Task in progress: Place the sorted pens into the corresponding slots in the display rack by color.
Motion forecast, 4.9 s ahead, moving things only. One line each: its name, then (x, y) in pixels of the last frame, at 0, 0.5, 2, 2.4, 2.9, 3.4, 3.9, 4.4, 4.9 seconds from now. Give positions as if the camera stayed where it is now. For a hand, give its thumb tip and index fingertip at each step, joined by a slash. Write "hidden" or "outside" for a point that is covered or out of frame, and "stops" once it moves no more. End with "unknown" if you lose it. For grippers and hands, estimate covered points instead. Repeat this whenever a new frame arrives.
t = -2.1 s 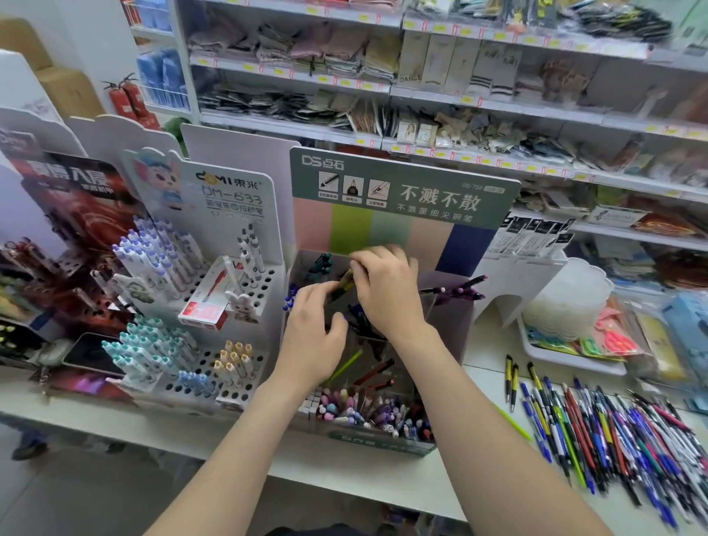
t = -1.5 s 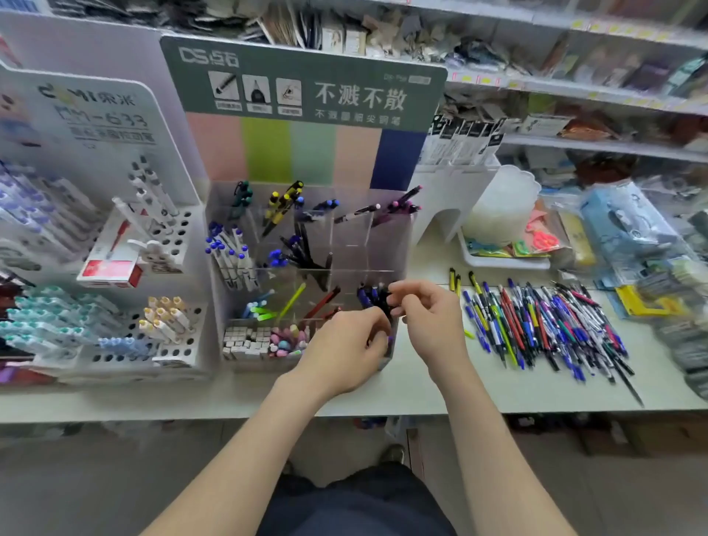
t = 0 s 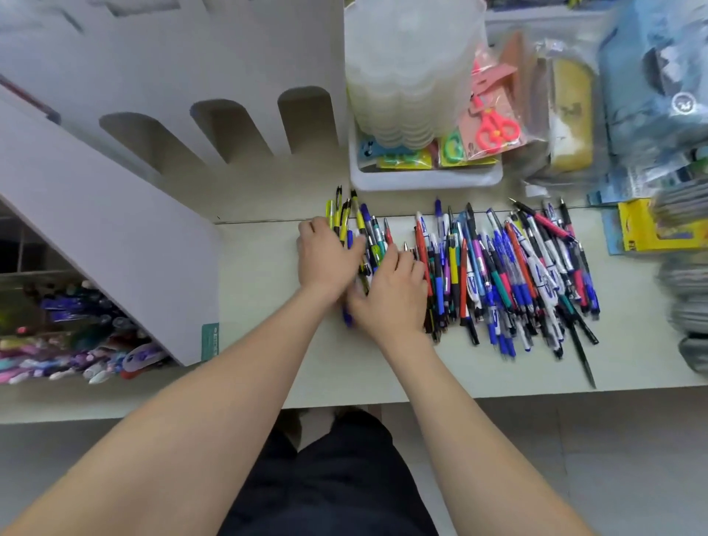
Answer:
bunch of assorted pens: (360, 252) (351, 257) (324, 293) (319, 294) (302, 288) (280, 427) (107, 495) outside outside
blue and clear pen: hidden hidden hidden hidden hidden (308, 299) (199, 325) outside outside
teal pen: hidden hidden (316, 249) (297, 226) (326, 240) (206, 270) (67, 305) outside outside
lime green pen: hidden hidden (351, 290) (359, 295) (318, 259) (284, 380) (168, 412) outside outside
left hand: (358, 238)/(330, 233) (334, 257)/(326, 257) (340, 255)/(331, 248) (323, 246)/(303, 225) (347, 265)/(330, 232) (335, 386)/(339, 357) (226, 394)/(239, 360) outside outside
right hand: (353, 282)/(395, 251) (368, 292)/(372, 273) (340, 318)/(357, 242) (377, 288)/(338, 301) (350, 280)/(309, 265) (341, 252)/(306, 249) (212, 281)/(182, 299) outside outside

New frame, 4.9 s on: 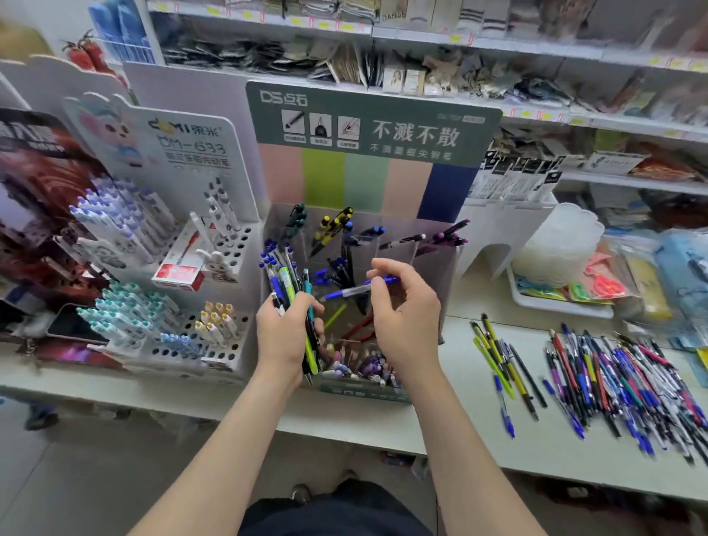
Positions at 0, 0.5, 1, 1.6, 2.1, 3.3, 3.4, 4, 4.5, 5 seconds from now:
bunch of assorted pens: (297, 315) (286, 317) (287, 307) (258, 279) (254, 282) (266, 325) (263, 325) (262, 337) (270, 336) (276, 334)
blue and clear pen: (356, 290) (323, 276) hidden hidden hidden hidden hidden hidden hidden hidden
teal pen: (309, 301) (300, 306) (305, 298) (301, 201) (299, 215) stops
lime green pen: (300, 320) (287, 323) (287, 307) (257, 283) (254, 284) (368, 306) (358, 288) (313, 329) hidden hidden
pair of white and black pens: hidden hidden hidden hidden hidden hidden hidden (280, 321) (291, 327) (300, 331)
blue grip pen: hidden hidden (280, 271) (250, 246) (254, 246) (270, 293) (264, 293) (260, 303) (280, 298) (289, 294)
left hand: (314, 303)/(314, 309) (295, 302)/(302, 299) (301, 290)/(309, 301) (274, 261)/(266, 226) (278, 261)/(292, 240) (290, 292)/(298, 285) (284, 291)/(292, 285) (272, 322)/(292, 293) (285, 330)/(313, 282) (292, 327)/(320, 271)
right hand: (380, 280)/(376, 261) (323, 270)/(335, 264) (311, 273)/(310, 271) (306, 185)/(311, 178) (287, 230)/(282, 232) (394, 271)/(389, 256) (364, 279)/(358, 263) (333, 333)/(323, 321) (304, 284)/(293, 281) (307, 288)/(299, 299)

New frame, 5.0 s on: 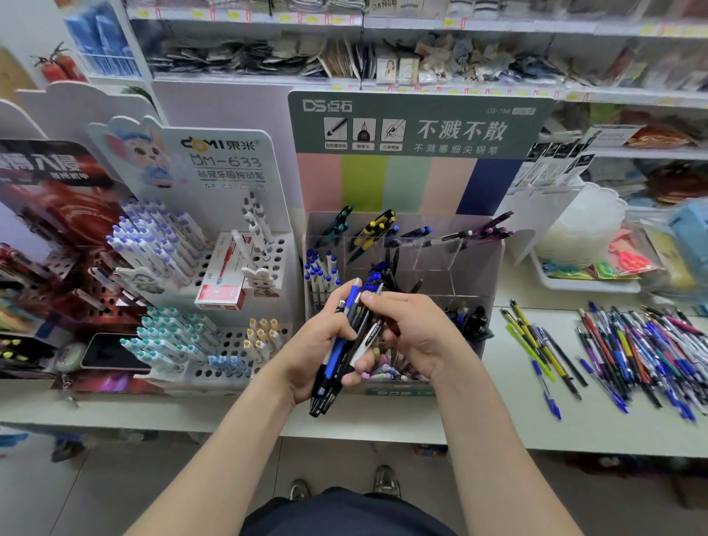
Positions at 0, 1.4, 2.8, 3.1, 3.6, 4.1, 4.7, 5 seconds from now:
bunch of assorted pens: (343, 348) (342, 323) (349, 336) (353, 336) (351, 339) (346, 310) (345, 305) (344, 301)
black pen: (360, 320) (426, 240) hidden hidden hidden hidden hidden hidden
pair of white and black pens: (366, 343) (359, 307) (372, 330) (377, 330) (376, 316) (418, 276) (371, 313) (378, 313)
slim black pen: hidden hidden hidden hidden hidden (350, 291) (357, 277) (363, 271)
blue grip pen: (350, 306) (335, 285) (357, 295) (363, 301) (349, 296) (336, 292) (337, 283) (338, 279)
left hand: (358, 340)/(378, 280) (345, 316)/(349, 262) (360, 330)/(375, 262) (364, 335)/(393, 276) (361, 332)/(391, 279) (358, 310)/(364, 281) (363, 298)/(365, 272) (363, 299)/(363, 282)
right hand: (366, 298)/(357, 310) (424, 249)/(422, 261) (365, 288)/(363, 294) (376, 269)/(384, 289) (348, 288)/(349, 292) (463, 249)/(456, 257) (364, 275)/(361, 270) (370, 273)/(366, 282)

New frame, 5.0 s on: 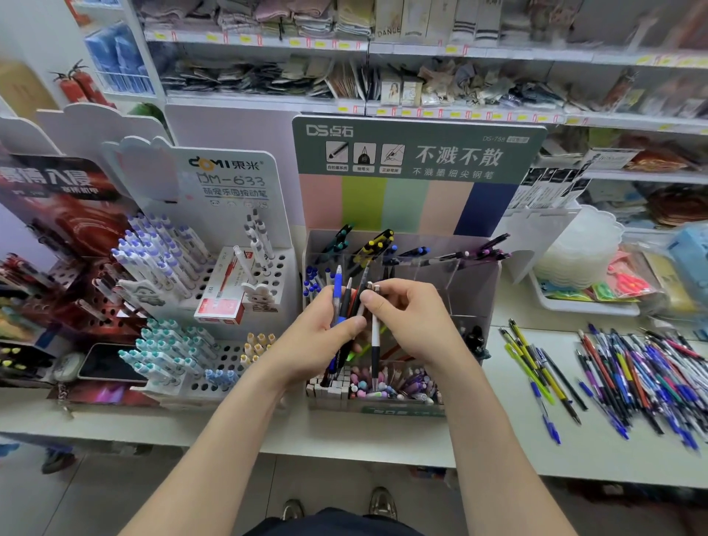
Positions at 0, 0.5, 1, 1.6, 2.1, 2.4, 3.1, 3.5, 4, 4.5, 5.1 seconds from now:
bunch of assorted pens: (342, 318) (367, 309) (393, 301) (385, 328) (364, 344) (361, 346) (377, 317) hidden hidden hidden hidden
pair of white and black pens: (375, 332) (482, 241) (449, 251) stops
red pen: (351, 304) (374, 294) (397, 295) (432, 316) (397, 350) stops
slim black pen: (361, 290) (369, 293) (395, 285) (390, 316) (369, 329) (369, 324) (417, 293) (417, 289) (399, 294) hidden hidden
blue and black pen: hidden hidden hidden (381, 343) (363, 354) (359, 355) (377, 327) (357, 298) (366, 284) (451, 237) (420, 229)
blue grip pen: (336, 296) (358, 298) (383, 294) (375, 317) (358, 342) (354, 344) (372, 299) (340, 281) (347, 266) (336, 267) (366, 274)
left hand: (360, 317)/(360, 300) (379, 302)/(388, 291) (404, 294)/(408, 281) (393, 319)/(403, 309) (356, 327)/(383, 315) (358, 330)/(374, 319) (381, 304)/(381, 289) (351, 284)/(353, 272) (358, 271)/(362, 259) (346, 278)/(358, 255) (367, 283)/(361, 278)
right hand: (368, 291)/(364, 300) (521, 231)/(518, 228) (454, 251)/(454, 237) (461, 271)/(452, 274) (419, 346)/(398, 337) (412, 340)/(391, 323) (424, 276)/(416, 283) (419, 287)/(418, 276) (404, 285)/(398, 268) (448, 241)/(478, 211) (426, 228)/(420, 224)

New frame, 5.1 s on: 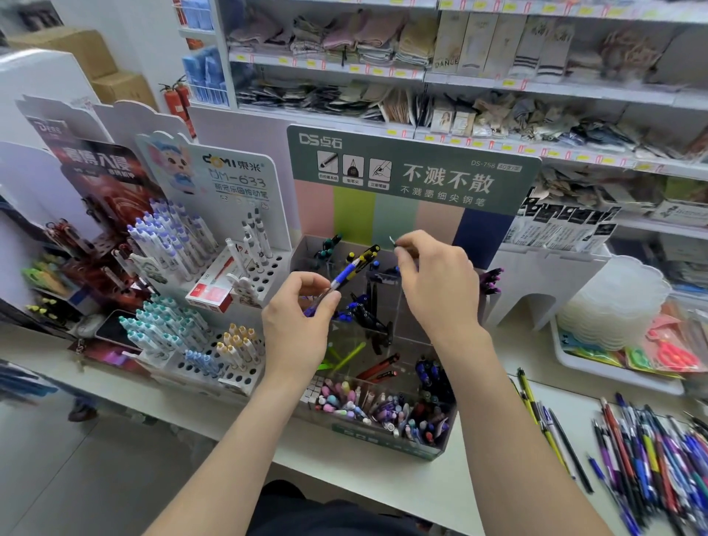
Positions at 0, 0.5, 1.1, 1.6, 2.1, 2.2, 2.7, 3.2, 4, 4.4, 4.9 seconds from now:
blue and black pen: (403, 248) (394, 255) (387, 261) (393, 269) (393, 269) (393, 269) (393, 269) hidden hidden hidden hidden
blue grip pen: (335, 283) (308, 304) (325, 288) (342, 311) hidden hidden hidden hidden hidden hidden hidden
blue capped clear pen: (537, 480) (537, 480) (537, 480) (537, 480) (537, 480) (537, 480) (537, 480) (537, 480) (525, 420) hidden hidden
bunch of mostly yellow pens: (548, 429) (548, 429) (548, 429) (548, 429) (548, 429) (548, 429) (548, 429) (548, 429) (544, 413) (530, 394) (535, 413)
left hand: (335, 292)/(328, 286) (324, 306)/(323, 293) (321, 288)/(326, 277) (323, 311)/(340, 293) (333, 324)/(344, 299) (342, 328)/(348, 310) (476, 456)/(486, 465) (543, 484)/(525, 473) (521, 415)/(516, 403) (503, 412)/(507, 405) (521, 407)/(526, 412)
right hand: (404, 246)/(400, 242) (393, 246)/(400, 223) (386, 258)/(401, 250) (405, 277)/(401, 254) (395, 308)/(385, 298) (393, 320)/(381, 312) (510, 438)/(496, 425) (578, 477)/(586, 467) (530, 437)/(559, 422) (541, 432)/(534, 422) (538, 440)/(545, 434)

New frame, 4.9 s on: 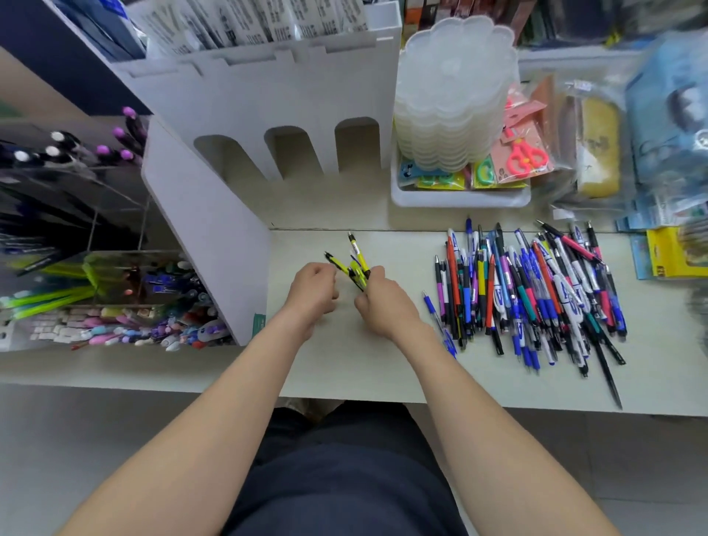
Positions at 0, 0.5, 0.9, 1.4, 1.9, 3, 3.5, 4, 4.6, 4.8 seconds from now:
bunch of mostly yellow pens: (357, 271) (334, 301) (323, 251) (243, 272) (4, 303) outside outside outside outside outside
pair of yellow and black pens: hidden hidden (331, 197) (247, 206) outside outside outside outside outside hidden
left hand: (332, 273)/(331, 279) (309, 234)/(318, 205) (273, 254)/(321, 252) (218, 293)/(264, 311) (62, 345)/(83, 316) outside outside outside outside outside
right hand: (366, 296)/(373, 288) (318, 318)/(317, 315) (279, 258)/(299, 255) (195, 253)/(231, 281) outside outside outside outside outside outside

